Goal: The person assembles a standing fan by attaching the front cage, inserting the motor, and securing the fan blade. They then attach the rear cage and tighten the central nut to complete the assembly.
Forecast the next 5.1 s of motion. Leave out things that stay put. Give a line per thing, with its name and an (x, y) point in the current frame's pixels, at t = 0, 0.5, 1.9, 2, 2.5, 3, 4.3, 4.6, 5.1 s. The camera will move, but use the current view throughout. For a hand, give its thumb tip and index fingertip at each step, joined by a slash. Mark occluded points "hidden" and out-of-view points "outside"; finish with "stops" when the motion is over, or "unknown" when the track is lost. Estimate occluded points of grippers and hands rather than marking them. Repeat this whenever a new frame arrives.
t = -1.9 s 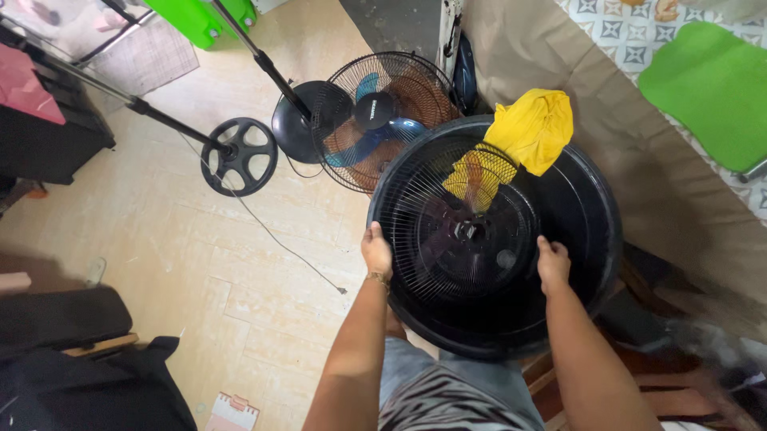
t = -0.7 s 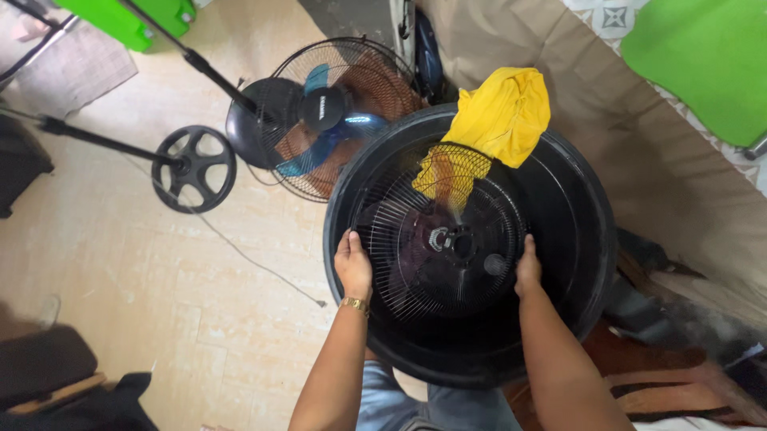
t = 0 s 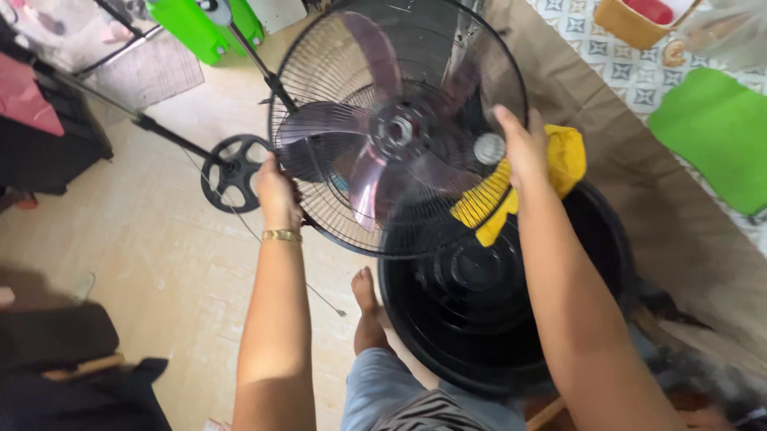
black wire rear fan cage: (399, 131) (393, 126) (401, 138) (402, 138) (407, 138) (418, 142) (347, 87) (332, 47) (319, 22)
black wire front fan cage: (401, 132) (404, 151) (414, 165) (415, 164) (416, 165) (420, 157) stops
white plastic lock nut: (489, 148) (425, 137) (428, 147) (429, 146) (433, 145) stops
left hand: (265, 154)/(281, 165) (298, 158)/(309, 166) (317, 151)/(322, 155) (318, 150)/(324, 157) (316, 150)/(322, 159) (318, 151)/(324, 158) (218, 111)/(231, 122) (182, 95)/(199, 100) (171, 88)/(193, 95)
right hand: (500, 109)/(519, 100) (458, 98)/(482, 99) (472, 128)/(498, 132) (472, 125)/(498, 131) (476, 121)/(500, 128) (530, 138)/(515, 146) (459, 129)/(465, 120) (399, 140)/(416, 127) (393, 138)/(412, 127)

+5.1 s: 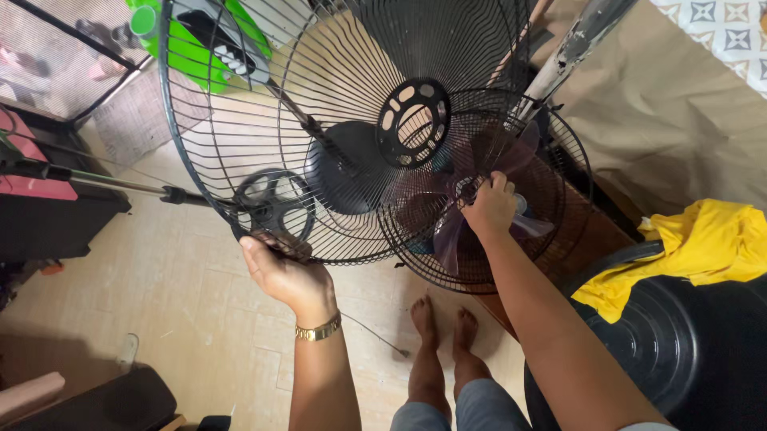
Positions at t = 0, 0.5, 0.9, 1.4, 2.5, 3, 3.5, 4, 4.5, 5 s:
black wire rear fan cage: (407, 122) (408, 133) (449, 173) (214, 151) (12, 200) outside outside outside outside outside
white plastic lock nut: (518, 205) (521, 207) (506, 189) (440, 132) (103, 136) hidden hidden hidden hidden hidden
left hand: (242, 241)/(268, 242) (258, 240)/(274, 249) (420, 340)/(379, 347) (247, 376)/(243, 393) outside outside outside outside outside outside
right hand: (461, 199)/(483, 184) (515, 211)/(517, 195) (520, 160)/(502, 170) (479, 62)/(433, 67) (91, 94)/(89, 99) (88, 113)/(108, 116) (69, 122)/(112, 132) (60, 118)/(108, 130) (96, 126)/(143, 138) (121, 135)/(163, 153)

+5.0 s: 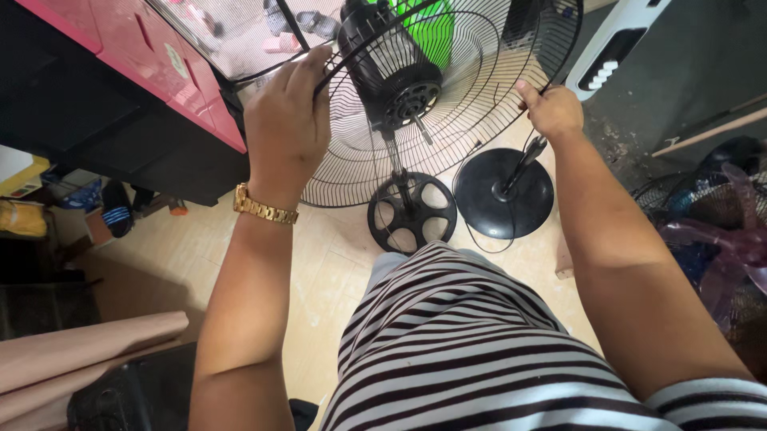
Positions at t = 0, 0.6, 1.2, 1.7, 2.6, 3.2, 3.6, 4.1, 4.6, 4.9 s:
black wire rear fan cage: (415, 102) (415, 103) (412, 102) (406, 95) (399, 100) (403, 100) stops
white plastic lock nut: hidden hidden hidden hidden (438, 156) (416, 135) (404, 123) (408, 122) stops
right hand: (518, 82)/(526, 109) (512, 88)/(521, 116) (505, 92)/(512, 120) (538, 107)/(541, 96) (456, 157)/(453, 126) (432, 138)/(455, 127) (418, 114)/(439, 102) (413, 121)/(421, 117) (421, 126)/(425, 120) (421, 128)/(433, 128)

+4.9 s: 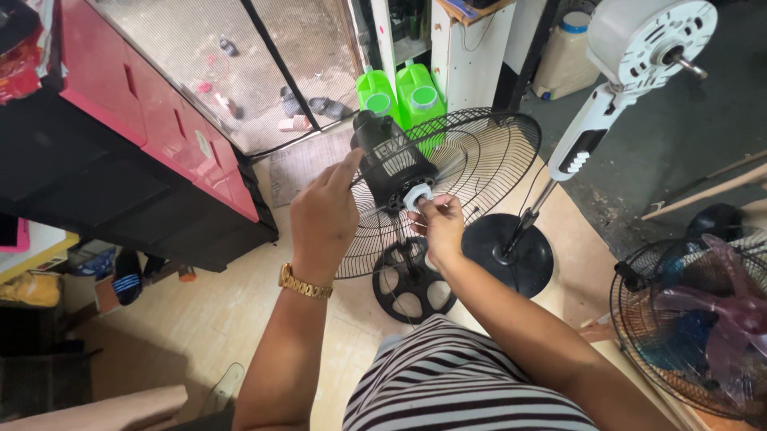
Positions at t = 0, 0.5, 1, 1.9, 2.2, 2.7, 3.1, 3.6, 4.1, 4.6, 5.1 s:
right hand: (424, 199)/(435, 199) (405, 205)/(432, 189) (406, 211)/(425, 184) (419, 183)/(416, 198) (422, 180)/(408, 198) (428, 179)/(405, 198) (427, 180)/(405, 200) (414, 193)/(426, 196) (399, 205)/(425, 188) (405, 197)/(428, 191) (399, 203)/(421, 188)

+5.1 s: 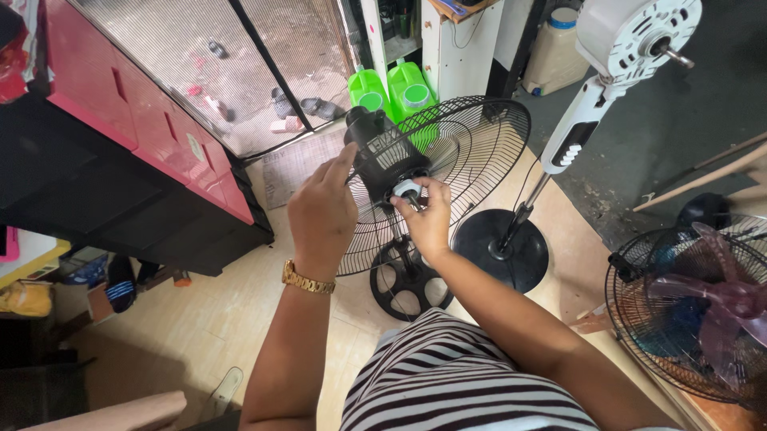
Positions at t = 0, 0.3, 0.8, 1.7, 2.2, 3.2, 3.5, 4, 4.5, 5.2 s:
right hand: (396, 201)/(416, 185) (411, 196)/(420, 182) (400, 203)/(419, 184) (398, 195)/(420, 177) (406, 187)/(420, 189) (400, 188)/(425, 182) (397, 189)/(422, 182) (395, 202)/(416, 181) (391, 192)/(413, 178) (395, 199)/(419, 182)

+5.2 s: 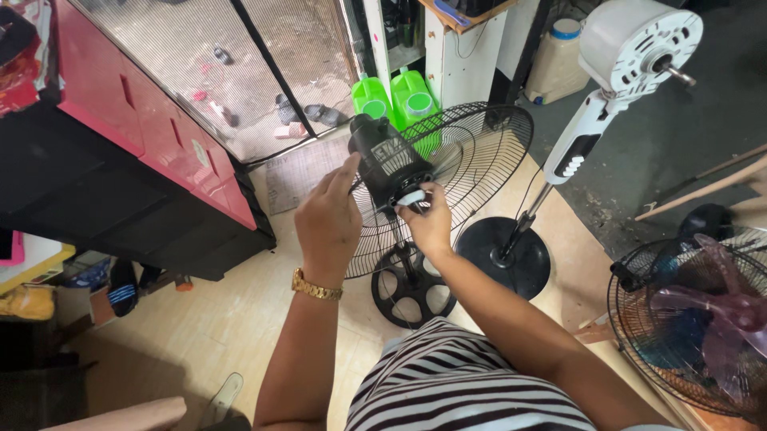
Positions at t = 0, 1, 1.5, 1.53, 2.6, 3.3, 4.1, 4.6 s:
left hand: (342, 191)/(354, 155) (344, 197)/(356, 162) (348, 197)/(345, 153) (354, 203)/(348, 169) (396, 200)/(407, 202) (390, 195)/(402, 200) (395, 190)/(404, 202) (394, 191)/(406, 205)
right hand: (397, 206)/(421, 189) (399, 199)/(415, 195) (404, 198)/(417, 195) (404, 197)/(417, 194) (402, 203)/(414, 193) (404, 210)/(418, 199) (407, 186)/(421, 194) (410, 190)/(414, 197)

